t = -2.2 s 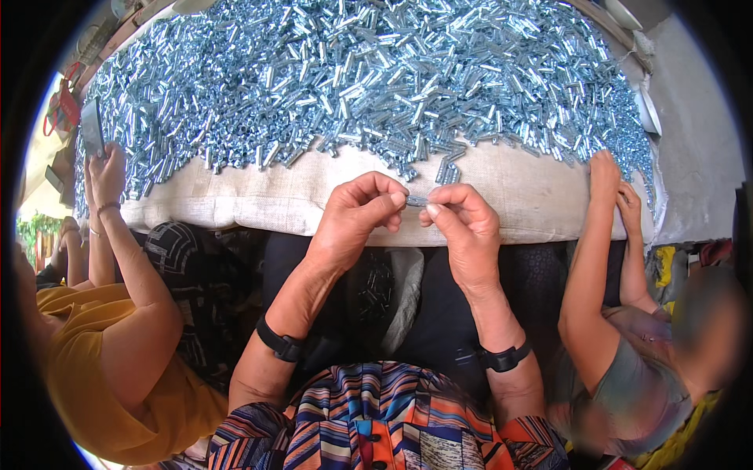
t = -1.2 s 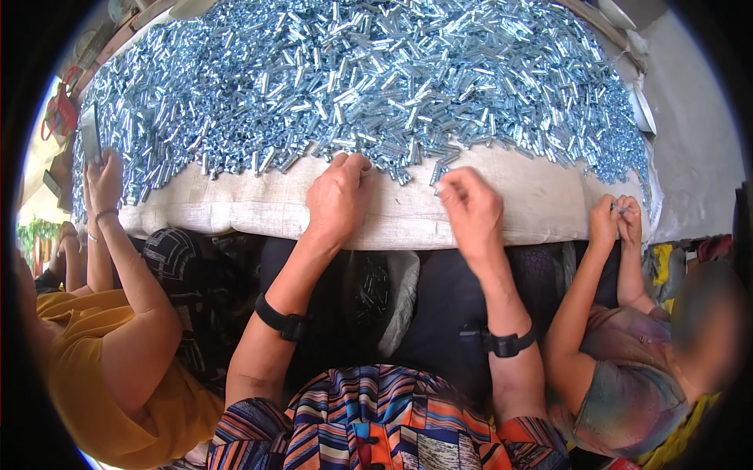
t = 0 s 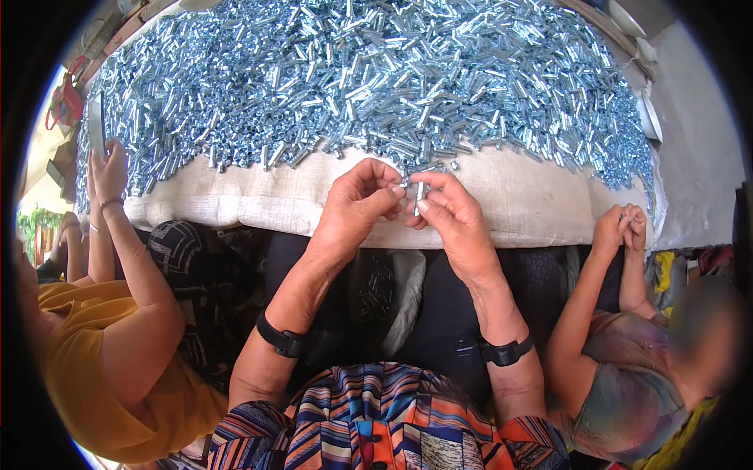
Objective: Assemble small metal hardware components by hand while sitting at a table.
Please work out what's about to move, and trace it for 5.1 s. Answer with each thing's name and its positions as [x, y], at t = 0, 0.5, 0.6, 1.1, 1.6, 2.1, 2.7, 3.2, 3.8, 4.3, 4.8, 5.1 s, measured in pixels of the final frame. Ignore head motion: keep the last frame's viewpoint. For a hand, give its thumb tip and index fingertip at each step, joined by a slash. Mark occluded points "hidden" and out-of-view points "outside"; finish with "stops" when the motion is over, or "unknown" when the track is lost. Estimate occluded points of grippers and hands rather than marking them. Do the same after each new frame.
silver metal anchor sleeve: [419, 197] [424, 198] [422, 198] [420, 203] [419, 207] [416, 210] [417, 209] [417, 212] [421, 212] [419, 217] stops
left hand: [398, 188]/[400, 186] [406, 197]/[407, 194] [406, 198]/[407, 195] [396, 194]/[403, 195] [403, 197]/[405, 199] [404, 204]/[404, 206] [399, 201]/[403, 200] [404, 205]/[408, 208] [406, 208]/[410, 207] [401, 206]/[404, 203] [400, 210]/[408, 209] [400, 210]/[407, 209]
right hand: [420, 204]/[415, 185] [444, 192]/[444, 194] [441, 196]/[442, 198] [438, 206]/[443, 205] [433, 210]/[440, 210] [431, 207]/[436, 213] [435, 210]/[437, 214] [433, 213]/[438, 220] [442, 211]/[442, 213] [426, 227]/[432, 219] [425, 233]/[432, 225] [426, 235]/[434, 226]

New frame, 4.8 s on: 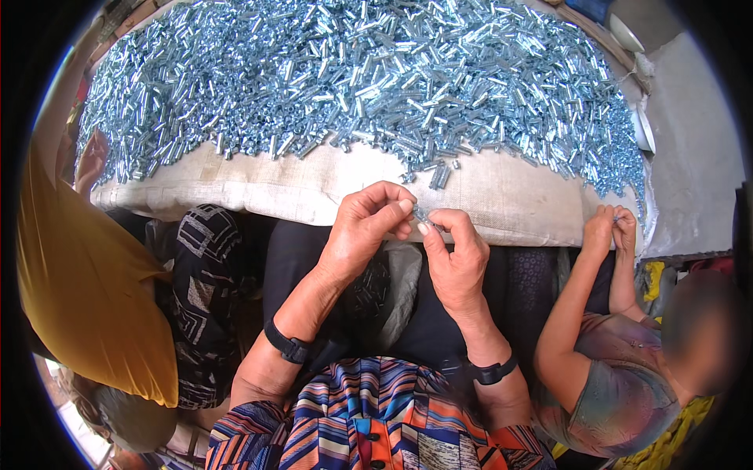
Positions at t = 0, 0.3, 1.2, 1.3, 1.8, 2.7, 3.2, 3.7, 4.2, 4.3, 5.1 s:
silver metal anchor sleeve: [421, 215] [421, 215] [418, 217] [419, 216] [419, 218] [418, 225] [417, 229] [415, 232] [416, 227] [416, 227] [422, 219]
left hand: [406, 202]/[412, 202] [406, 202]/[412, 203] [405, 203]/[407, 208] [404, 205]/[406, 209] [405, 207]/[410, 210] [408, 215]/[416, 216] [406, 220]/[411, 223] [403, 223]/[408, 227] [403, 218]/[408, 218] [402, 219]/[407, 219] [410, 217]/[411, 218]
right hand: [428, 226]/[436, 218] [428, 228]/[437, 219] [422, 224]/[427, 218] [419, 223]/[426, 216] [419, 226]/[427, 223] [417, 234]/[418, 226] [420, 236]/[424, 232] [418, 242]/[422, 234] [424, 236]/[417, 228] [428, 233]/[419, 225] [428, 225]/[432, 225]

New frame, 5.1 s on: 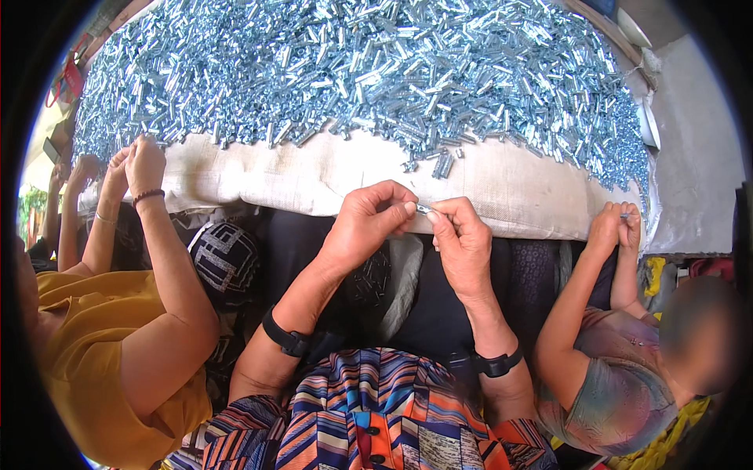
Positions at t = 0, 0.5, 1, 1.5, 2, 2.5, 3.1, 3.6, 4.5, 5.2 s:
silver metal anchor sleeve: [424, 209] [402, 186] [402, 191] [413, 193] [413, 206] [423, 206] [423, 210] [422, 219] hidden hidden
left hand: [411, 207]/[413, 208] [393, 198]/[397, 190] [390, 199]/[392, 183] [397, 195]/[403, 190] [400, 204]/[407, 199] [399, 196]/[406, 194] [399, 196]/[408, 196] [400, 212]/[405, 211] [389, 187]/[391, 177] [397, 173]/[398, 164]
right hand: [430, 216]/[434, 215] [407, 189]/[416, 191] [413, 173]/[421, 177] [431, 190]/[424, 189] [419, 215]/[417, 218] [417, 213]/[424, 207] [415, 214]/[424, 207] [416, 224]/[425, 215] [417, 202]/[429, 199] [438, 151]/[443, 141]

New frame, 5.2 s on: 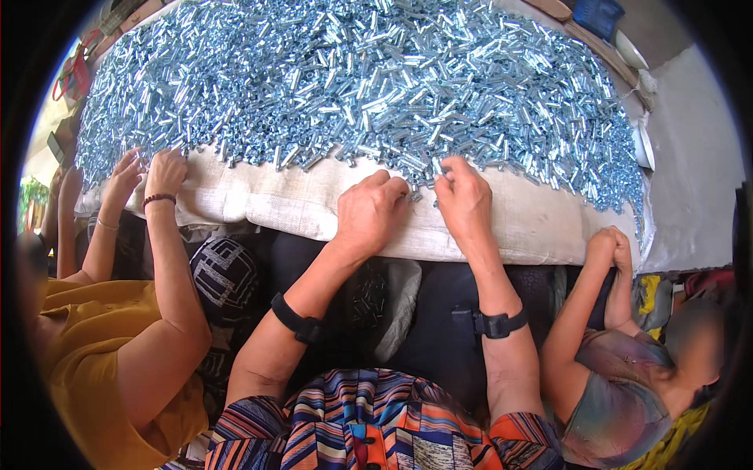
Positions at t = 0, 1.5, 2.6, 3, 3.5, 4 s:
silver metal anchor sleeve: hidden hidden [447, 206] [427, 219] [427, 230] [418, 220]
small silver cone nut: hidden hidden [410, 202] [415, 216] [411, 224] hidden
left hand: [399, 200]/[400, 191] [395, 215]/[397, 205] [405, 204]/[407, 202] [416, 224]/[415, 218] [409, 226]/[410, 222] [401, 223]/[403, 216]
right hand: [439, 179]/[444, 169] [414, 213]/[419, 214] [447, 202]/[449, 201] [439, 224]/[438, 219] [428, 232]/[436, 230] [419, 223]/[428, 219]

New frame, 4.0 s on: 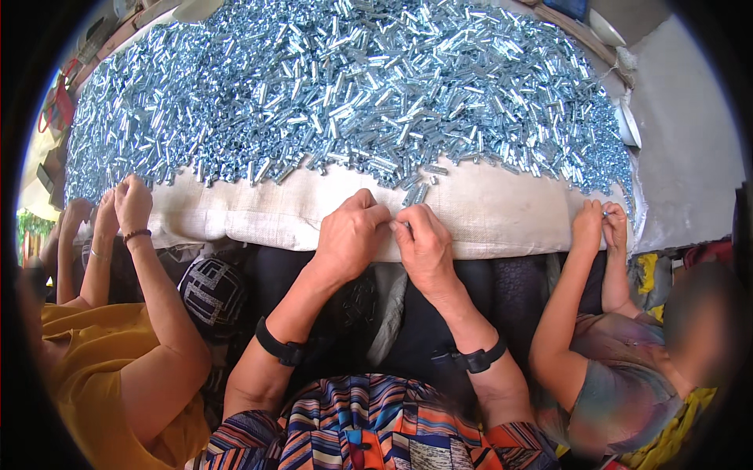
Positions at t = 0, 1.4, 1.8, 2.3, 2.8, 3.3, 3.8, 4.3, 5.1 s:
silver metal anchor sleeve: hidden [441, 184] [406, 213] [409, 221] [409, 221] [408, 223] [386, 210] hidden hidden
left hand: [380, 225]/[381, 218] [372, 191]/[369, 189] [391, 210]/[394, 205] [393, 221]/[399, 216] [392, 220]/[397, 215] [395, 226]/[397, 221] [379, 211]/[383, 198] [388, 188]/[386, 180] [392, 211]/[395, 208]
right hand: [396, 224]/[405, 219] [440, 187]/[443, 181] [419, 215]/[418, 213] [427, 221]/[422, 221] [429, 222]/[423, 226] [415, 225]/[418, 227] [390, 216]/[401, 218] [409, 189]/[430, 181] [424, 230]/[421, 218]

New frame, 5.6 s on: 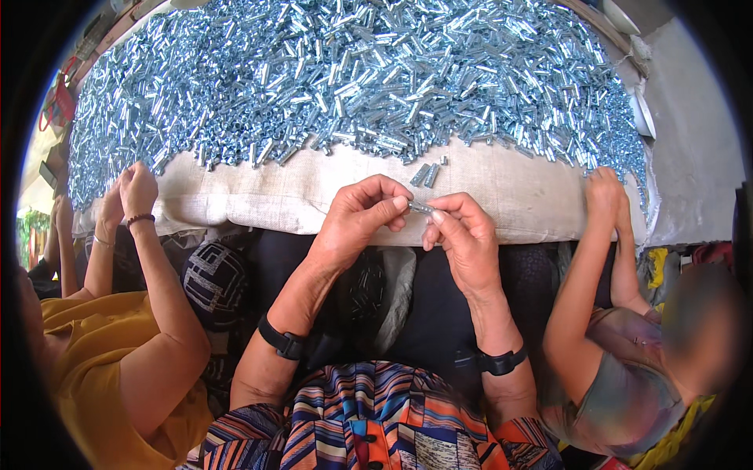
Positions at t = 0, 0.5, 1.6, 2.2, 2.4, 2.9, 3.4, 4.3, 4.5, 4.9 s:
silver metal anchor sleeve: hidden hidden [449, 127] [451, 138] [438, 172] [423, 203] [424, 212] hidden hidden hidden
small silver cone nut: hidden hidden hidden [385, 174] [407, 188] [413, 199] [416, 206] hidden hidden hidden
left hand: [402, 200]/[407, 199] [403, 202]/[403, 200] [403, 166]/[398, 159] [383, 179]/[381, 174] [404, 189]/[404, 188] [405, 198]/[410, 196] [409, 202]/[413, 202] [403, 169]/[401, 160] [409, 165]/[401, 159] [414, 163]/[411, 156]
right hand: [436, 214]/[429, 209] [425, 198]/[425, 199] [446, 132]/[450, 124] [456, 133]/[455, 136] [453, 161]/[446, 166] [431, 211]/[425, 202] [427, 217]/[435, 211] [387, 250]/[394, 241] [364, 353]/[359, 325] [320, 445]/[341, 438]

